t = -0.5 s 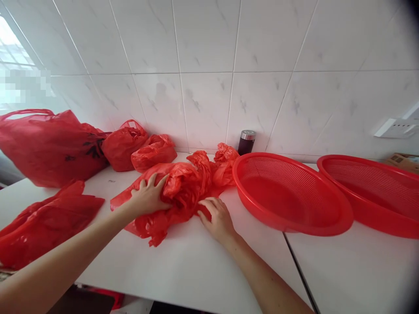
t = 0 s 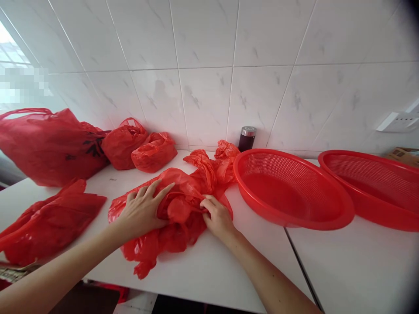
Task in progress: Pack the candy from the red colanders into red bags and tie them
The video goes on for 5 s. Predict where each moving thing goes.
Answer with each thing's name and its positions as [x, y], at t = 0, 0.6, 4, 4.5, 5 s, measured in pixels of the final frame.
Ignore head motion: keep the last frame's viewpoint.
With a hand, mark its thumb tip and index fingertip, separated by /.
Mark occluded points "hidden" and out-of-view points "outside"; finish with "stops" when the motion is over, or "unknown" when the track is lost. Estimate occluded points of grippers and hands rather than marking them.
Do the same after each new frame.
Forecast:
red plastic bag stuffed with spare bags: [167, 214] [164, 211] hidden [185, 158] [181, 153]
right hand: [208, 214]/[199, 210] [201, 217]/[193, 210] [203, 203]/[201, 198] [204, 200]/[203, 197] [205, 198]/[204, 195]

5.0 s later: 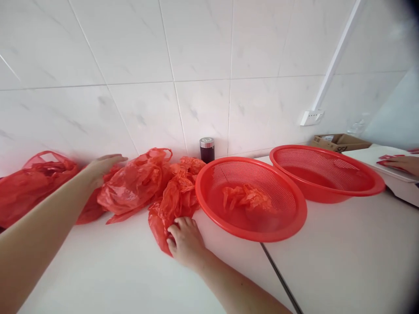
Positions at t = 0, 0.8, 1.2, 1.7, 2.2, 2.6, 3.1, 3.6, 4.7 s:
crumpled red plastic bag: [247, 198] [247, 198] [246, 197] [169, 149] [167, 158] stops
small red plastic bag with handles: [165, 220] [165, 220] [165, 220] [165, 220] [159, 241] [159, 218] [156, 231] stops
left hand: [127, 153]/[121, 156] [168, 220]/[170, 209] [163, 218]/[165, 210] [159, 220]/[161, 210] [179, 246]/[178, 246] [173, 229]/[173, 218] [174, 232]/[178, 224] [169, 228]/[173, 221] [172, 228]/[175, 221]
right hand: [170, 239]/[169, 234] [195, 200]/[193, 191] [242, 188]/[237, 185] [173, 163]/[178, 147] [191, 235]/[187, 232] [221, 252]/[213, 248] [205, 265]/[196, 262] [188, 289]/[177, 280] [293, 228]/[291, 212]

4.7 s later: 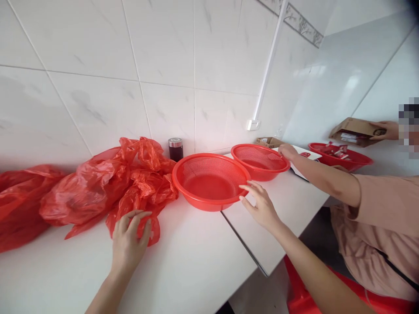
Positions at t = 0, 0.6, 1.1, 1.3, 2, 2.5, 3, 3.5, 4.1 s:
small red plastic bag with handles: [134, 220] [134, 220] [134, 220] [134, 220] [134, 220] [134, 220] [134, 220] [143, 231] [146, 310]
red plastic colander: [260, 161] [260, 161] [260, 161] [264, 158] [268, 152] [175, 154] [170, 187] [213, 183] [216, 184]
right hand: [243, 196]/[242, 187] [232, 198]/[234, 193] [263, 171]/[268, 171] [263, 170]/[268, 171] [267, 163]/[272, 163] [228, 189]/[228, 185] [219, 214]/[218, 210] [229, 208]/[230, 200] [160, 285]/[153, 252]

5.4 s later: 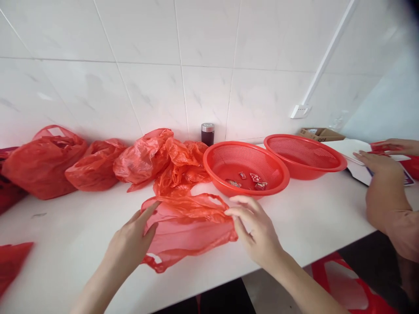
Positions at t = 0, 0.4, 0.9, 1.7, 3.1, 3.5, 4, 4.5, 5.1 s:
small red plastic bag with handles: [187, 227] [192, 236] [203, 234] [231, 211] [193, 197] [193, 198] [194, 202] [190, 202] [166, 201]
orange and dark snack packet: [234, 183] [234, 183] [234, 183] [234, 183] [213, 209] [211, 214] stops
handful of red wrapped candies: [256, 181] [256, 181] [256, 181] [256, 181] [256, 181] [233, 180] [233, 182] [198, 199] [195, 217]
left hand: [156, 221]/[158, 202] [148, 233]/[161, 226] [172, 235]/[173, 208] [183, 215]/[186, 199] [178, 213]/[178, 193] [178, 211]/[176, 191] [178, 210]/[176, 191] [177, 211]/[174, 191] [174, 203]/[167, 186]
right hand: [236, 222]/[223, 219] [230, 231]/[213, 213] [220, 256]/[204, 221] [241, 190]/[236, 166] [214, 202]/[204, 186] [243, 197]/[233, 171] [233, 190]/[226, 184] [199, 206]/[191, 195] [223, 212]/[221, 200]

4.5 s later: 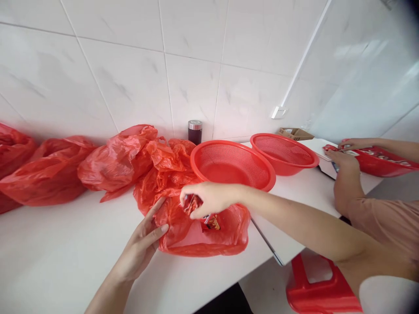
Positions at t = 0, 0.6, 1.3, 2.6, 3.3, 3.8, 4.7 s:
small red plastic bag with handles: [203, 227] [196, 233] [195, 230] outside [173, 302] [170, 286] [171, 264]
red plastic colander: [232, 167] [233, 173] [241, 172] stops
handful of red wrapped candies: [192, 205] [189, 225] [189, 225] hidden hidden hidden hidden
left hand: [168, 222]/[163, 198] [165, 213]/[155, 192] [154, 211]/[153, 212] [179, 236]/[177, 191] [160, 194]/[167, 222] [172, 237]/[182, 243] [113, 237]/[137, 221]
right hand: [195, 214]/[184, 202] [218, 216]/[215, 202] [234, 238]/[227, 212] unknown

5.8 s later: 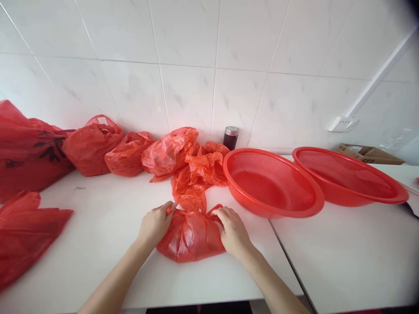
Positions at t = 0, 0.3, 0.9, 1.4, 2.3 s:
small red plastic bag with handles: [191, 235] [189, 236] [181, 242] [187, 246] [14, 259]
left hand: [174, 205]/[172, 215] [175, 208]/[171, 216] [160, 206]/[159, 211] [172, 208]/[173, 201] [65, 215]/[44, 215]
right hand: [221, 221]/[213, 218] [220, 228]/[209, 224] [211, 251]/[229, 265] [231, 230]/[237, 237] [232, 234]/[238, 238]

